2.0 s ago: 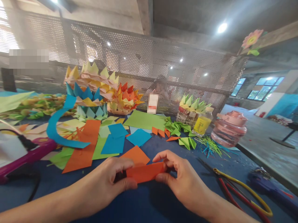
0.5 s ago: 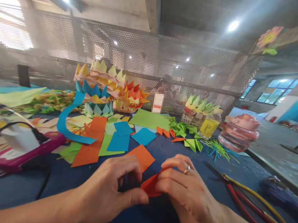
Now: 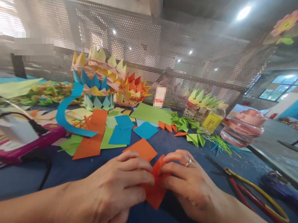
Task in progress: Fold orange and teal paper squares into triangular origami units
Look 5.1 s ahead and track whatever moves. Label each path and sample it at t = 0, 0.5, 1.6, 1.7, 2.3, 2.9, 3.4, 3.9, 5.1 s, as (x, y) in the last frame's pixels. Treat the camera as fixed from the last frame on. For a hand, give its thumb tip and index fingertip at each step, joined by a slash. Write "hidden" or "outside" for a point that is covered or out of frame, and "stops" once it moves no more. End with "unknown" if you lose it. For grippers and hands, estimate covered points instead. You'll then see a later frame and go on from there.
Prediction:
orange origami paper: (156, 184) (156, 184) (151, 190) (152, 189) (151, 184) (150, 183) (150, 182) (154, 183) (154, 182)
left hand: (130, 198)/(155, 208) (132, 188)/(154, 201) (148, 185)/(150, 194) (149, 185)/(152, 191) (153, 193)/(154, 201) (145, 204)/(154, 204) (148, 201)/(153, 207) (151, 194)/(146, 203) (151, 197)/(148, 203)
right hand: (168, 177)/(160, 189) (167, 176)/(162, 190) (154, 194)/(162, 195) (156, 192)/(163, 195) (157, 193)/(168, 196) (159, 192)/(167, 197) (157, 192)/(166, 197) (158, 193)/(166, 186) (172, 165)/(157, 156)

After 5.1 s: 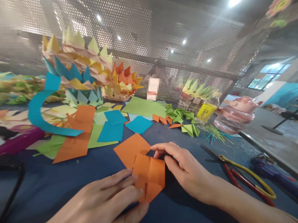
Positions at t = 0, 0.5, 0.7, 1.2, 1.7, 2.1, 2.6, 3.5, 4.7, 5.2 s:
orange origami paper: (149, 177) (152, 165) (146, 194) (138, 203) (145, 188) (144, 185) (144, 184) (143, 180) (143, 181) (143, 182)
left hand: (144, 196)/(143, 200) (140, 206)/(144, 193) (132, 198)/(138, 195) (129, 186)/(146, 189) (122, 182)/(139, 192) (135, 184)/(139, 195) (138, 182)/(138, 193) (139, 198)/(147, 196) (130, 201)/(141, 208) (118, 192)/(143, 196)
right hand: (168, 157)/(151, 150) (160, 166)/(162, 169) (159, 190)/(155, 200) (156, 188)/(155, 197) (162, 182)/(161, 194) (151, 200)/(153, 202) (146, 190)/(154, 192) (145, 190)/(156, 191) (157, 182)/(154, 173) (155, 182)/(151, 164)

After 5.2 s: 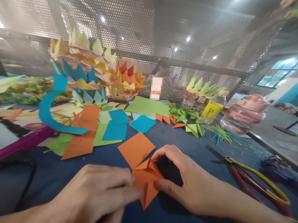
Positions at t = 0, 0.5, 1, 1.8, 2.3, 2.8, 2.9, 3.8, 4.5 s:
left hand: (122, 190)/(146, 195) (126, 177)/(147, 163) (137, 180)/(143, 192) (136, 189)/(147, 180) (137, 189)/(142, 193) (132, 186)/(145, 182) (132, 186)/(143, 186) (141, 183)/(148, 187) (137, 192)/(138, 198)
right hand: (159, 182)/(154, 163) (151, 211)/(152, 190) (161, 174)/(155, 175) (158, 179)/(156, 186) (154, 184)/(150, 193) (154, 183)/(153, 193) (154, 184)/(154, 194) (150, 191)/(152, 191) (155, 187)/(156, 193)

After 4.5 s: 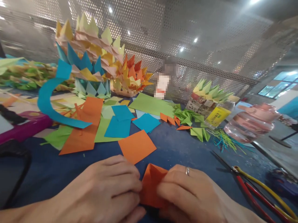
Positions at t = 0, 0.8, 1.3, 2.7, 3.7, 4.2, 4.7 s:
orange origami paper: (153, 186) (151, 182) (152, 180) (157, 186) (163, 211) (164, 211) (164, 214)
left hand: (145, 201)/(143, 206) (147, 198)/(148, 199) (148, 199)/(149, 197) (149, 205)/(151, 208) (151, 205)/(148, 200) (149, 201)/(145, 199) (151, 207)/(151, 197)
right hand: (163, 196)/(162, 202) (160, 190)/(164, 201) (162, 188)/(167, 200) (157, 166)/(153, 166) (159, 192)/(154, 201) (165, 193)/(151, 203) (163, 200)/(157, 201)

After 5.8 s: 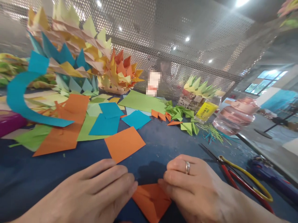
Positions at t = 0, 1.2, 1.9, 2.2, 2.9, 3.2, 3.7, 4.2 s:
orange origami paper: (152, 199) (158, 201) (155, 197) (154, 197) (160, 199) (157, 198) (160, 205) (159, 194)
right hand: (167, 192)/(167, 200) (164, 212)/(175, 212) (166, 201)/(171, 203) (166, 203)/(171, 202) (169, 202)/(164, 189) (170, 201)/(165, 193) (171, 202)/(166, 208) (164, 199)/(162, 209)

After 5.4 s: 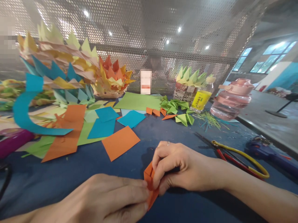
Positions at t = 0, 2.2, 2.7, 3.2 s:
right hand: (155, 194)/(155, 192) (148, 189)/(158, 185) (148, 186)/(154, 182) (162, 170)/(155, 176)

